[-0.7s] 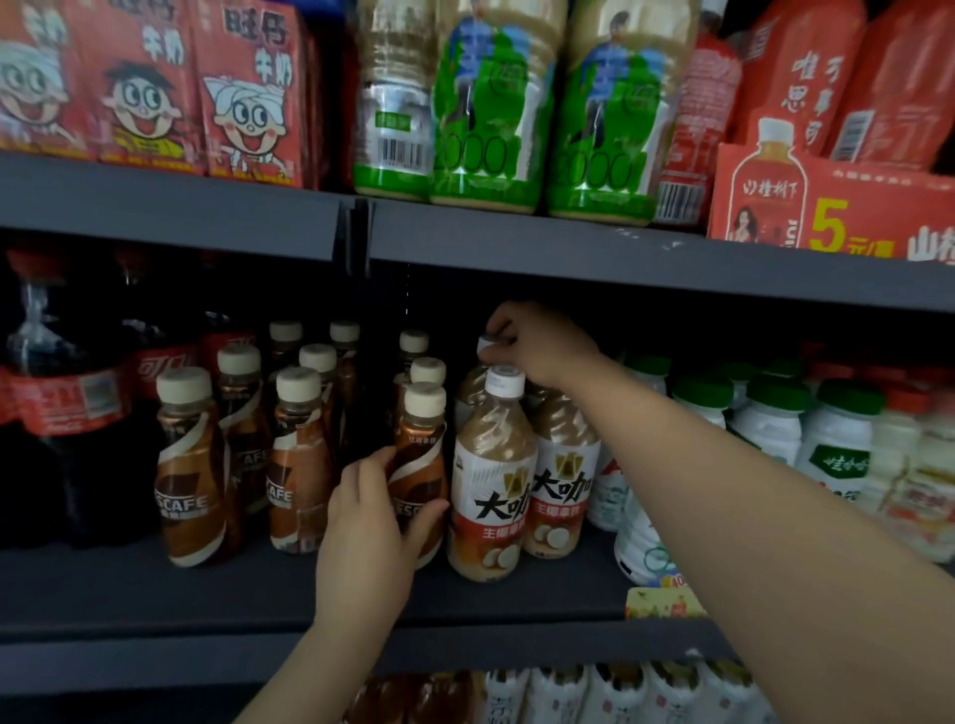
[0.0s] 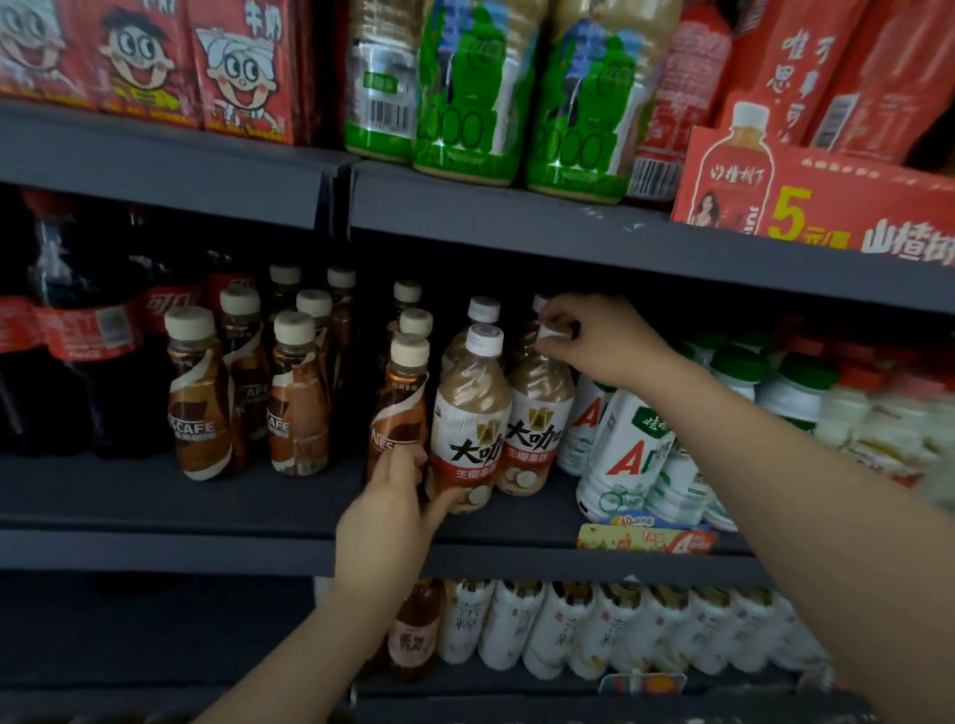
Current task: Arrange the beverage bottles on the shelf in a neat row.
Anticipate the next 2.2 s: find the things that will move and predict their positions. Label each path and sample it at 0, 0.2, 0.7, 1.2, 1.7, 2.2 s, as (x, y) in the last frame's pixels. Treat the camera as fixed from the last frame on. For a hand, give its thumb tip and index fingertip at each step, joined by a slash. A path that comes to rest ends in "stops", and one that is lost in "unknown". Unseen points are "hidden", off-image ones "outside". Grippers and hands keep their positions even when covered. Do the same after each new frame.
coconut latte bottle with white cap: (536, 415) (537, 414) (557, 419) (544, 431) stops
left hand: (462, 489)/(423, 452) (472, 474)/(424, 449) (475, 464)/(437, 449) (413, 471)/(375, 460) (418, 459)/(364, 416) (412, 467)/(361, 417)
right hand: (534, 337)/(539, 321) (544, 338)/(544, 316) (564, 346)/(560, 326) (523, 325)/(535, 305) (470, 334)/(472, 309) (409, 328)/(384, 319)

